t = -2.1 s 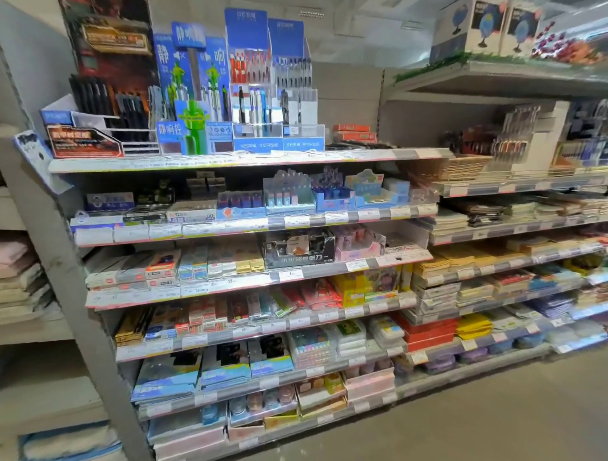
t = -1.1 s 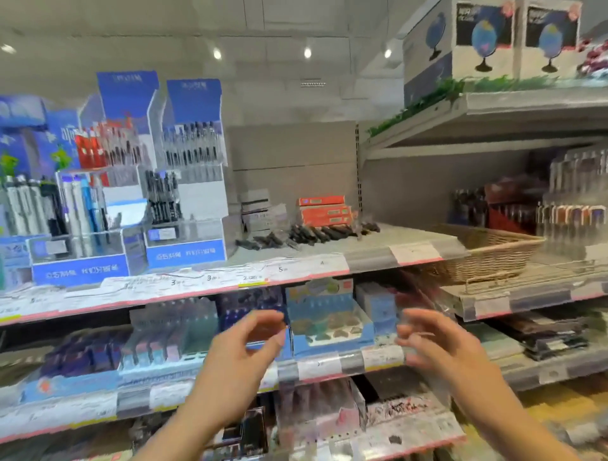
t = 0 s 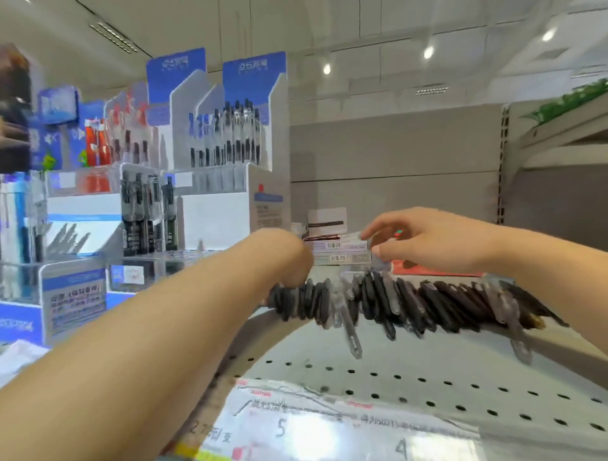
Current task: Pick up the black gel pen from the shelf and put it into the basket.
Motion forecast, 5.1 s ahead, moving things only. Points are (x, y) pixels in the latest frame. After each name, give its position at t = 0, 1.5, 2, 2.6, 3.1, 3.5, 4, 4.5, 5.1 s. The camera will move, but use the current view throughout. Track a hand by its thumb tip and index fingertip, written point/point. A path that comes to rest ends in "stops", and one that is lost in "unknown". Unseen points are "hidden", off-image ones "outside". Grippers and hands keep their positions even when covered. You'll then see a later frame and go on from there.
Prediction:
bunch of black gel pens: (290, 300) (405, 282) (409, 273) (394, 270) (393, 271) (409, 269) (407, 269) (414, 270) (409, 268)
left hand: (289, 275)/(285, 281) (277, 299)/(280, 296) (365, 247)/(366, 187) (395, 271)/(392, 249) (293, 280)/(289, 291) (313, 253)/(313, 234) (380, 263)/(374, 260) (348, 234)/(347, 255) (308, 283)/(295, 293)
right hand: (365, 249)/(356, 243) (385, 240)/(370, 220) (393, 237)/(375, 182) (374, 228)/(372, 211) (373, 227)/(366, 213) (393, 227)/(375, 207) (381, 235)/(372, 216) (377, 245)/(385, 234) (359, 235)/(361, 239)

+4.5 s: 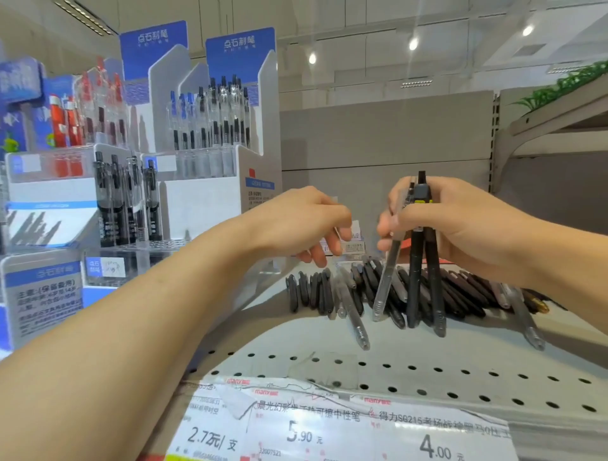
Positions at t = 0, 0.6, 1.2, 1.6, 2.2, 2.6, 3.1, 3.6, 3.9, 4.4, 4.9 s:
bunch of black gel pens: (425, 255) (418, 253) (429, 256) (418, 255) (401, 258) (414, 250) (408, 249) (408, 255) (409, 255) (417, 251) (416, 249)
left hand: (351, 219)/(348, 242) (306, 273)/(292, 284) (372, 215)/(368, 216) (395, 227)/(393, 236) (290, 280)/(293, 272) (357, 231)/(358, 214) (388, 239)/(391, 246) (318, 272)/(308, 265) (307, 272)/(301, 275) (346, 233)/(350, 213) (385, 237)/(393, 240)
right hand: (385, 229)/(393, 217) (364, 219)/(369, 223) (375, 209)/(397, 205) (373, 210)/(372, 201) (353, 248)/(343, 219) (375, 228)/(369, 211) (364, 217)/(366, 216) (366, 235)/(362, 208) (366, 233)/(369, 221) (367, 226)/(369, 208) (364, 217)/(364, 215)

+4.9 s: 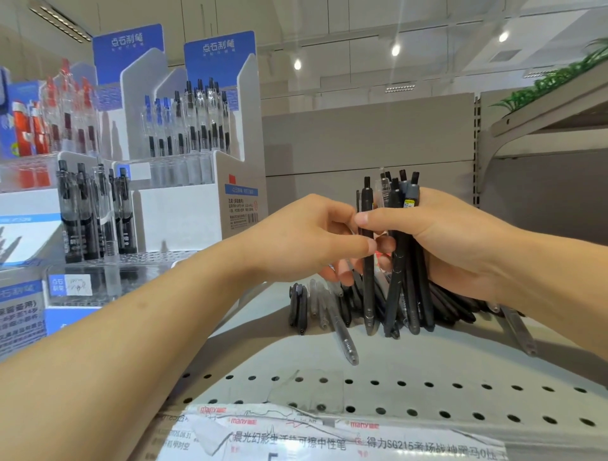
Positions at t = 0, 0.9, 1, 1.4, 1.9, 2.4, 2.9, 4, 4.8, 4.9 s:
bunch of black gel pens: (403, 254) (397, 258) (398, 258) (404, 257) (399, 256) (394, 258) (394, 259) (406, 264) (451, 236) (537, 200)
left hand: (371, 243)/(379, 246) (300, 302)/(301, 284) (300, 304)/(310, 278) (349, 254)/(344, 203) (366, 225)/(375, 212) (321, 280)/(322, 254) (314, 308)/(325, 266) (362, 233)/(354, 181) (426, 258)/(398, 233) (474, 227)/(435, 213)
right hand: (348, 223)/(349, 220) (351, 241)/(344, 215) (351, 240)/(344, 216) (354, 239)/(358, 229) (354, 226)/(349, 228) (356, 230)/(351, 221) (357, 242)/(350, 209) (362, 232)/(365, 219) (380, 231)/(378, 228) (434, 197)/(444, 196)

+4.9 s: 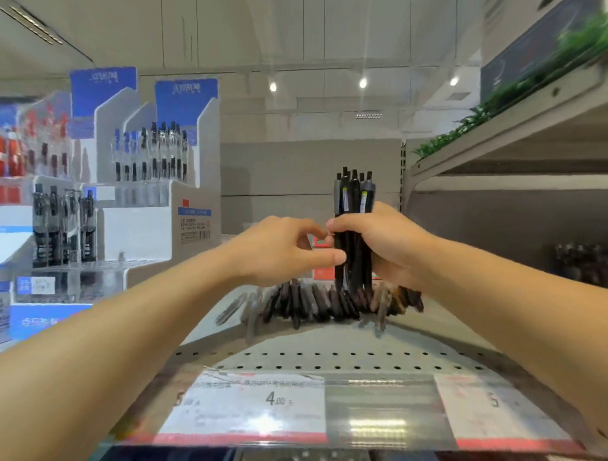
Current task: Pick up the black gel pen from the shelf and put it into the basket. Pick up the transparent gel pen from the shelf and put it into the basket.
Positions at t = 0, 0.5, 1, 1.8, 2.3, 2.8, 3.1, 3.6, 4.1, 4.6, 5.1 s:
bunch of black gel pens: (353, 238) outside (554, 312) (529, 349) (566, 353) hidden hidden hidden hidden hidden hidden
bunch of transparent gel pens: (250, 311) (250, 311) (250, 311) (250, 311) (250, 311) (250, 311) (250, 311) (276, 265) (269, 277) (269, 280) (274, 280)
left hand: (345, 251)/(332, 239) (540, 309)/(502, 285) (490, 352)/(473, 336) (541, 324)/(514, 316) (426, 254)/(407, 250) (251, 278)/(247, 275) (244, 299)/(244, 295) (291, 250)/(289, 199) (254, 294)/(267, 269) (259, 258)/(265, 219) (285, 268)/(292, 267)
right hand: (326, 228)/(329, 228) (559, 256)/(577, 247) (535, 331)/(518, 316) (534, 363)/(477, 323) (477, 278)/(459, 264) (306, 249)/(299, 243) (275, 269)/(273, 262) (283, 228)/(287, 210) (277, 245)/(265, 205) (272, 250)/(258, 200) (277, 249)/(266, 202)

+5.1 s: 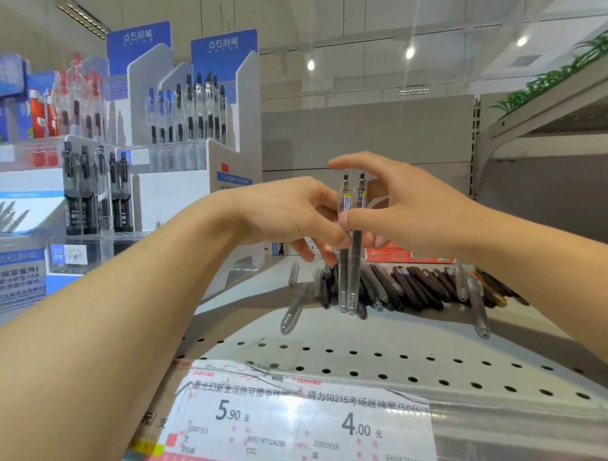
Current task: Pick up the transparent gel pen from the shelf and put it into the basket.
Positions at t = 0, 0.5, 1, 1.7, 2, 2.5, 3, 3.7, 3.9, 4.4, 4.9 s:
left hand: (346, 240)/(354, 239) (315, 236)/(335, 226) (290, 274)/(290, 266) (329, 254)/(341, 253) (340, 263)/(336, 268) (338, 264)/(333, 272) (311, 278)/(312, 270) (303, 277)/(309, 270) (319, 199)/(333, 173) (339, 219)/(334, 200) (319, 264)/(322, 263)
right hand: (337, 215)/(323, 156) (335, 213)/(325, 175) (328, 206)/(318, 169) (343, 209)/(343, 133) (342, 212)/(321, 160) (339, 213)/(318, 167) (326, 197)/(320, 171) (340, 212)/(334, 152) (338, 210)/(328, 178) (329, 220)/(332, 181) (327, 216)/(320, 177)

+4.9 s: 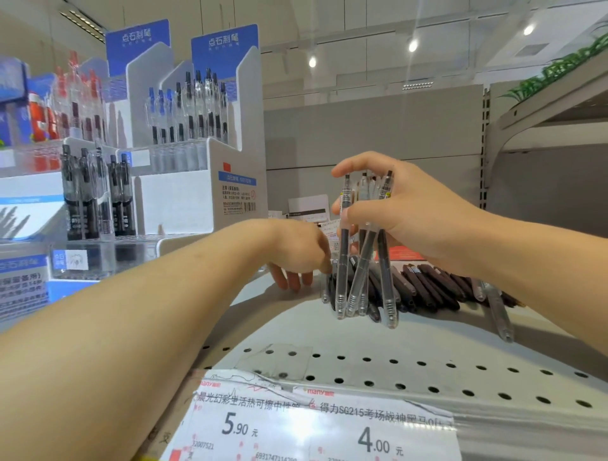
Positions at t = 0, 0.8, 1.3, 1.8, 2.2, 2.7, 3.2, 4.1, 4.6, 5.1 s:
bunch of transparent gel pens: (366, 247) (378, 235) (379, 243) (412, 232) (563, 214) (570, 221) (577, 237) (558, 228) (541, 240) (547, 226)
transparent gel pen: hidden hidden hidden hidden hidden hidden hidden hidden (487, 286) (455, 232)
left hand: (327, 264)/(330, 263) (339, 236)/(351, 224) (372, 241)/(354, 240) (386, 244)/(385, 259) (507, 278)/(485, 291) (578, 289)/(533, 275) (499, 274)/(512, 247) (511, 267)/(491, 270) (475, 286)/(461, 289) (455, 258)/(467, 250)
right hand: (335, 214)/(326, 173) (338, 195)/(339, 201) (352, 157)/(340, 194) (372, 169)/(379, 188) (534, 139)/(531, 152) (520, 146)/(547, 155) (511, 183)/(520, 169) (506, 178)/(510, 172) (482, 215)/(486, 215) (496, 188)/(501, 194)

